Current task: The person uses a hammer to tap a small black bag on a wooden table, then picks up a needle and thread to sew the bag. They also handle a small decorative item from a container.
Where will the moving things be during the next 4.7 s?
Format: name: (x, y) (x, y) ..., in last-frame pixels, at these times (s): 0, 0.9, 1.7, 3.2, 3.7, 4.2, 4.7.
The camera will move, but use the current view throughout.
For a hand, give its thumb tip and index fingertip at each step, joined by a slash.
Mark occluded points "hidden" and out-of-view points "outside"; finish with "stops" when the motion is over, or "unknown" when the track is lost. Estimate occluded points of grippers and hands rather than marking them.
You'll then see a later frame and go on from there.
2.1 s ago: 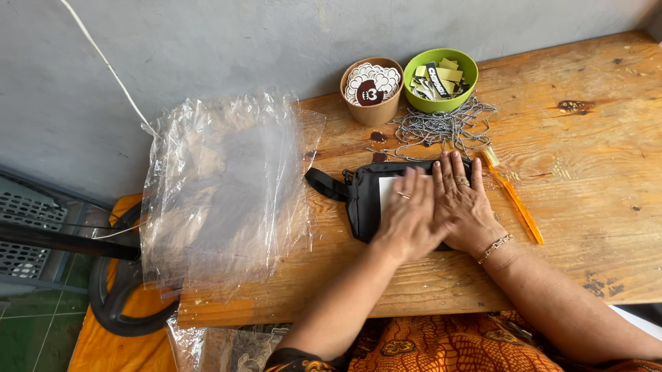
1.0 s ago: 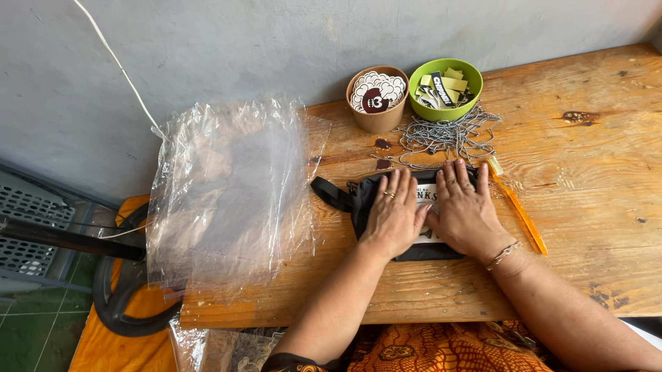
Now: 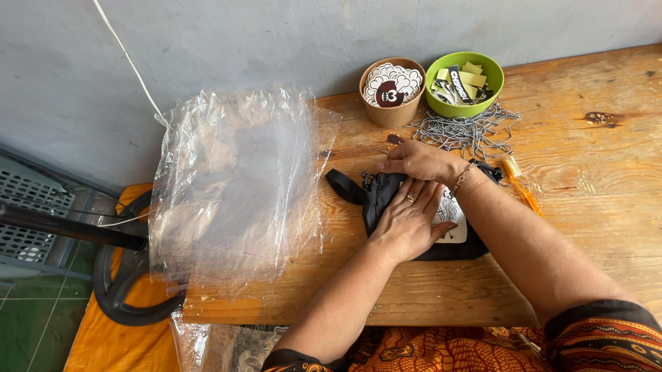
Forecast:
black zip pouch with white printed patch: (429, 214) (430, 211) (424, 206) stops
orange toothbrush: (529, 199) (529, 199) hidden (471, 170) (457, 176) (443, 183) (464, 193)
left hand: (455, 224)/(442, 186) (456, 227)/(428, 187) (449, 225)/(406, 169) (440, 211)/(395, 154) stops
right hand: (384, 166)/(389, 172) (379, 147)/(373, 141) (476, 180)/(488, 163) (444, 170)/(439, 169) (420, 184)/(426, 179) (427, 173)/(425, 182) (425, 190)/(428, 182)

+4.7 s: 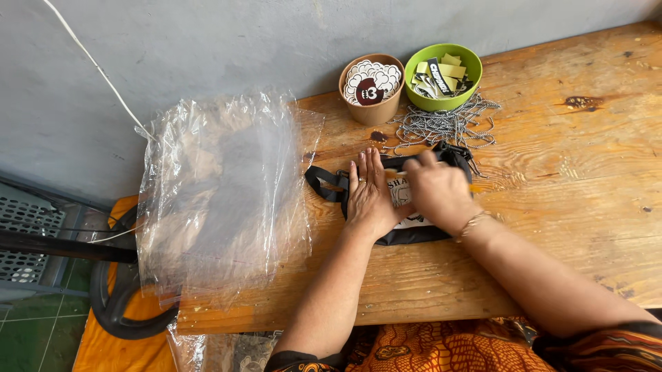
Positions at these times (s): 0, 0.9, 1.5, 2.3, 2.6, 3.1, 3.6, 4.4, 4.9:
orange toothbrush: (448, 187) (487, 203) (540, 152) (494, 184) (529, 143) (476, 181) hidden hidden hidden
left hand: (422, 207)/(377, 151) (414, 191)/(416, 167) (411, 188)/(413, 167) (408, 186)/(413, 166) (424, 219)/(413, 168) (427, 230)/(409, 164) (431, 234)/(385, 149) (430, 235)/(384, 147) (429, 229)/(384, 149)
right hand: (411, 186)/(414, 178) (478, 208)/(478, 206) (493, 149)/(492, 147) (500, 188)/(496, 190) (509, 152)/(505, 149) (476, 186)/(474, 183) (418, 177)/(415, 182) (419, 169)/(412, 169) (419, 175)/(418, 176)

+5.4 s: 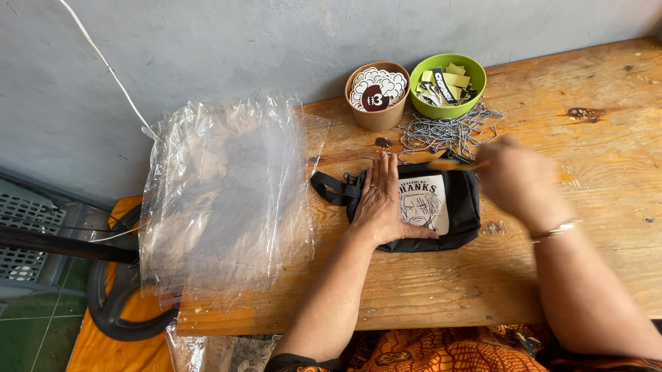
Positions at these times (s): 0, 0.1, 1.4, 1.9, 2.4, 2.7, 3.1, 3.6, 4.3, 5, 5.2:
orange toothbrush: (502, 172) (457, 178) (495, 169) (422, 176) (493, 172) (534, 166) (491, 191) (436, 224) (464, 196) (548, 167) (494, 179)
left hand: (435, 239)/(392, 155) (435, 238)/(391, 156) (437, 235)/(388, 156) (438, 239)/(390, 149) (438, 236)/(391, 156) (438, 234)/(418, 167) (415, 200)/(421, 175) (407, 183)/(417, 170) (432, 238)/(400, 164) (434, 237)/(406, 164) (434, 238)/(413, 168)
right hand: (484, 167)/(477, 166) (438, 182)/(430, 182) (480, 167)/(471, 168) (407, 179)/(401, 180) (477, 170)/(477, 172) (504, 166)/(500, 168) (497, 194)/(492, 198) (429, 223)/(427, 228) (466, 191)/(462, 192) (521, 167)/(517, 168) (474, 180)/(472, 181)

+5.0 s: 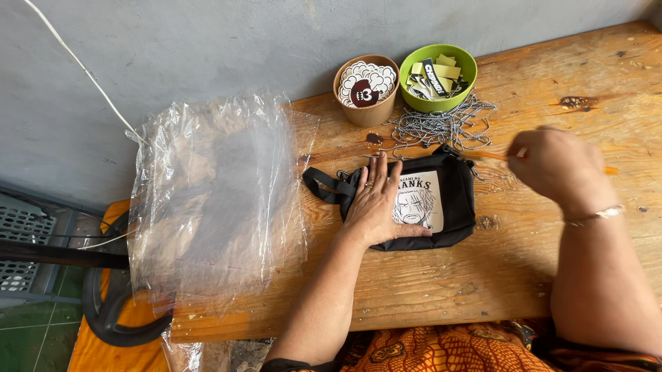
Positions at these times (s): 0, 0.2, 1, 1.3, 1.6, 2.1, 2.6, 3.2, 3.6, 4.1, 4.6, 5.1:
black zip pouch with white printed patch: (410, 202) (409, 203) (415, 210) (413, 215) (413, 216) (417, 218) (420, 224) (433, 190) (431, 211) (430, 233) (424, 216) (418, 209)
orange toothbrush: (540, 161) (487, 175) (500, 186) stops
left hand: (428, 234)/(397, 160) (428, 235)/(404, 164) (413, 189)/(403, 162) (407, 186)/(403, 167) (409, 184)/(409, 169) (413, 183)/(416, 172) (418, 186)/(422, 170) (355, 162)/(361, 155) (389, 191)/(384, 185) (388, 203)/(386, 187) (397, 182)/(376, 169) (376, 183)/(354, 174)
right hand: (514, 160)/(510, 160) (466, 174)/(464, 176) (469, 145)/(487, 134) (442, 178)/(443, 144) (446, 179)/(444, 156) (446, 190)/(444, 165) (440, 190)/(451, 184) (465, 167)/(480, 172) (459, 181)/(460, 161) (408, 211)/(393, 166) (410, 190)/(419, 183) (399, 185)/(398, 167)

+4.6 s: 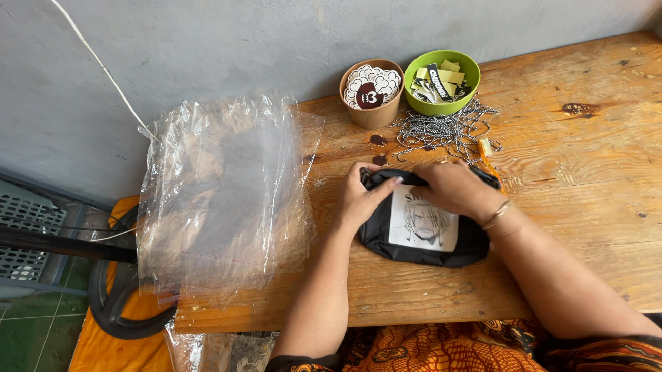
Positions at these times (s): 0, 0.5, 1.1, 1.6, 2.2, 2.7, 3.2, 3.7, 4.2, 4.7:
black zip pouch with white printed patch: (425, 217) (420, 210) (421, 211) (417, 206) stops
orange toothbrush: (496, 181) (496, 181) (496, 181) (496, 181) (500, 181) (456, 187) (435, 205) (437, 214) (490, 222) (472, 209)
left hand: (400, 182)/(379, 170) (379, 183)/(357, 174) (375, 189)/(350, 162) (439, 207)/(419, 173) (434, 211)/(412, 166) (379, 177)/(399, 158) (382, 178)/(406, 162) (386, 177)/(414, 166) (406, 187)/(420, 174) (422, 201)/(421, 173)
right hand: (412, 191)/(421, 184) (401, 186)/(401, 168) (411, 198)/(414, 170) (428, 215)/(446, 173) (486, 177)/(515, 175) (454, 192)/(450, 183) (424, 213)/(420, 205) (435, 215)/(429, 212) (504, 213)/(496, 221) (486, 208)/(469, 212)

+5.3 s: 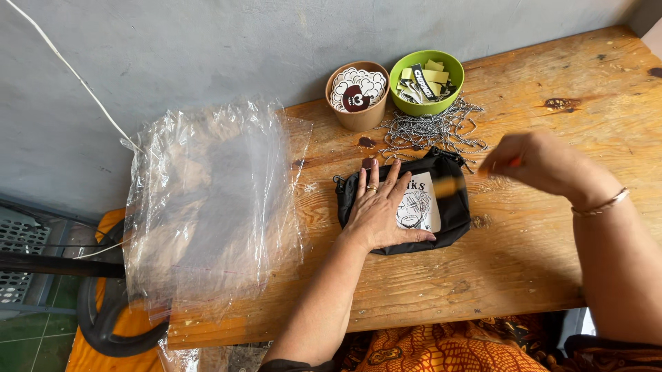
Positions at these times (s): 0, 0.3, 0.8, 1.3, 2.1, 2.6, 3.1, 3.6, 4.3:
orange toothbrush: (483, 174) (477, 155) (482, 214) (451, 206) (515, 167) (490, 168) (475, 162) (426, 178) (477, 166)
left hand: (431, 240)/(409, 171) (431, 240)/(409, 173) (433, 249)/(407, 171) (428, 248)/(398, 167) (419, 216)/(400, 171) (427, 239)/(401, 171) (425, 243)/(394, 165) (429, 253)/(383, 154) (429, 246)/(383, 155)
right hand: (493, 171)/(482, 173) (481, 152)/(476, 147) (500, 204)/(487, 208) (457, 201)/(452, 202) (529, 160)/(515, 166) (498, 167)/(492, 167) (484, 161)/(471, 162) (413, 180)/(414, 180) (480, 163)/(473, 166)

